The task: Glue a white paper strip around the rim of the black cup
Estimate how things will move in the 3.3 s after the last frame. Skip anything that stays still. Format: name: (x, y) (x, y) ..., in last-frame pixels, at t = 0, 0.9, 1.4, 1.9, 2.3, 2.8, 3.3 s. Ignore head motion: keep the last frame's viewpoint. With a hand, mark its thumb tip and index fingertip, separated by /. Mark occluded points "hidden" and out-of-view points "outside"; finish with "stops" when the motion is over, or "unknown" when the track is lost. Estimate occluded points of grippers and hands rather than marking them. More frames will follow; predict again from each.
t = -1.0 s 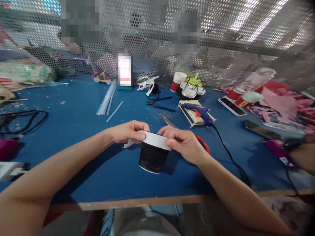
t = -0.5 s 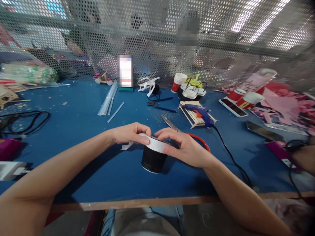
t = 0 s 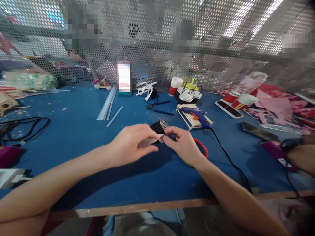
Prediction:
black paper cup: (157, 128) (149, 131) (148, 130) (147, 129) stops
white paper strip: (158, 137) (156, 156) (152, 152) (149, 151) (148, 150) stops
blue hot glue gun: (199, 115) (199, 115) (197, 115) (202, 105) (189, 116) (185, 129) (184, 137)
left hand: (159, 149)/(159, 141) (157, 143)/(153, 128) (153, 141)/(148, 125) (153, 140)/(148, 124) (151, 141)/(150, 127) (150, 138)/(148, 126) (150, 137)/(149, 126)
right hand: (162, 136)/(163, 138) (162, 140)/(160, 135) (201, 114)/(205, 118) (201, 115)/(204, 110) (184, 129)/(183, 130) (178, 139)/(176, 139) (178, 143)/(181, 149)

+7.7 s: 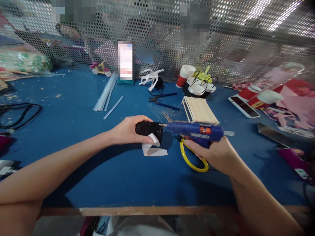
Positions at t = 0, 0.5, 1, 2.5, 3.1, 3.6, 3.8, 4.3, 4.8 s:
black paper cup: (149, 129) (148, 124) (146, 120) (152, 124) (166, 127) (153, 147) (151, 151) (148, 170) (147, 176)
white paper strip: (147, 148) (148, 145) (147, 141) (156, 146) (154, 129) (154, 139) (154, 143) (151, 160) (151, 162)
blue hot glue gun: hidden (199, 138) (205, 134) (207, 110) stops
left hand: (152, 143)/(154, 124) (152, 135)/(151, 123) (150, 126)/(149, 121) (156, 136)/(154, 118) (154, 137)/(159, 123) (151, 133)/(148, 134) (152, 136)/(146, 136) (150, 153)/(141, 148) (150, 155)/(163, 151)

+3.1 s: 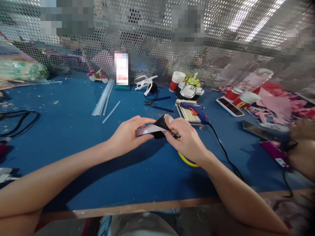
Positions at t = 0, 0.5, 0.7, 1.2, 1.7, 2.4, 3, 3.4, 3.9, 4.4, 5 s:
black paper cup: (161, 127) (151, 145) (150, 148) (148, 165) (148, 170) (153, 161) (153, 150) (152, 148) (152, 146) (153, 148) (155, 147)
white paper strip: (152, 129) (152, 138) (152, 141) (150, 156) (150, 158) (151, 153) (153, 142) (147, 138) (147, 138) (148, 139) (153, 134)
left hand: (152, 136)/(155, 123) (149, 132)/(146, 134) (150, 135)/(144, 136) (149, 150)/(140, 147) (149, 150)/(160, 148) (146, 144)/(159, 140) (155, 141)/(157, 133) (156, 143)/(156, 132) (156, 145)/(155, 131) (158, 148)/(156, 126) (152, 139)/(157, 122)
right hand: (167, 131)/(171, 135) (161, 147)/(164, 148) (161, 151)/(164, 153) (162, 169)/(168, 171) (163, 173)/(165, 173) (172, 171)/(161, 154) (160, 145)/(163, 150) (158, 145)/(159, 148) (156, 147)/(158, 146) (157, 143)/(157, 144) (168, 137)/(165, 138)

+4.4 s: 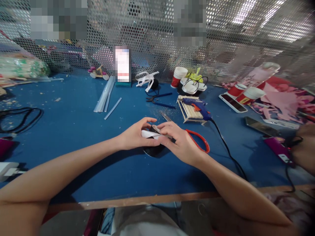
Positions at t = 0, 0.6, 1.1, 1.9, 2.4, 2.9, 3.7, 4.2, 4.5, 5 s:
black paper cup: (155, 143) (157, 142) (159, 134) (159, 134) (159, 135) (158, 134) (158, 134) (156, 133) (160, 121) (152, 124)
white paper strip: (150, 134) (155, 129) (158, 122) (159, 123) (159, 124) (158, 122) (160, 122) (160, 123) (157, 117) (153, 145)
left hand: (160, 143)/(158, 122) (153, 134)/(159, 118) (161, 149)/(155, 118) (159, 142)/(155, 115) (159, 144)/(155, 116) (159, 141)/(154, 116) (157, 137)/(154, 117) (157, 147)/(157, 114) (153, 131)/(153, 112) (156, 138)/(155, 113)
right hand: (159, 138)/(159, 139) (170, 131)/(167, 134) (167, 127)/(167, 132) (168, 126)/(169, 134) (169, 123)/(169, 135) (167, 125)/(170, 135) (172, 121)/(167, 131) (164, 131)/(164, 134) (167, 127)/(167, 130) (162, 133)/(161, 137)

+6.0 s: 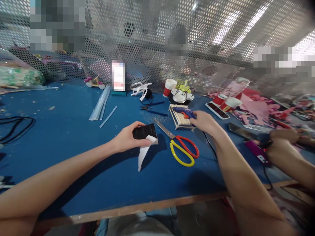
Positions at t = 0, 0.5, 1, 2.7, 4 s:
white paper strip: (144, 151) (143, 151) (142, 148) (140, 149) (139, 154)
blue hot glue gun: (188, 114) (191, 108) (197, 116) hidden (187, 135)
right hand: (191, 118)/(191, 116) (190, 116)/(196, 112) (185, 126)/(183, 126) unknown

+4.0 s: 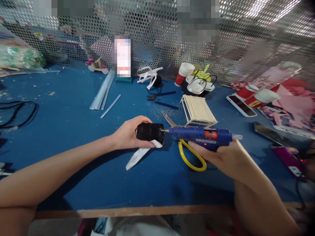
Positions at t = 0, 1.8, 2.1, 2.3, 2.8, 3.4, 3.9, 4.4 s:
black paper cup: (150, 133) (151, 135) (150, 132) (150, 131) (149, 129) (150, 123) stops
white paper strip: (140, 153) (140, 155) (139, 154) (140, 153) (143, 149) (146, 138) (146, 140) (150, 144)
blue hot glue gun: (204, 138) hidden (206, 140) (211, 134) (222, 118) (236, 99) (200, 105) (209, 112)
left hand: (154, 146)/(152, 125) (153, 149)/(153, 126) (153, 146)/(152, 125) (153, 144)/(151, 124) (152, 140)/(150, 122) (149, 129)/(147, 118) (151, 132)/(148, 119) (154, 137)/(150, 120)

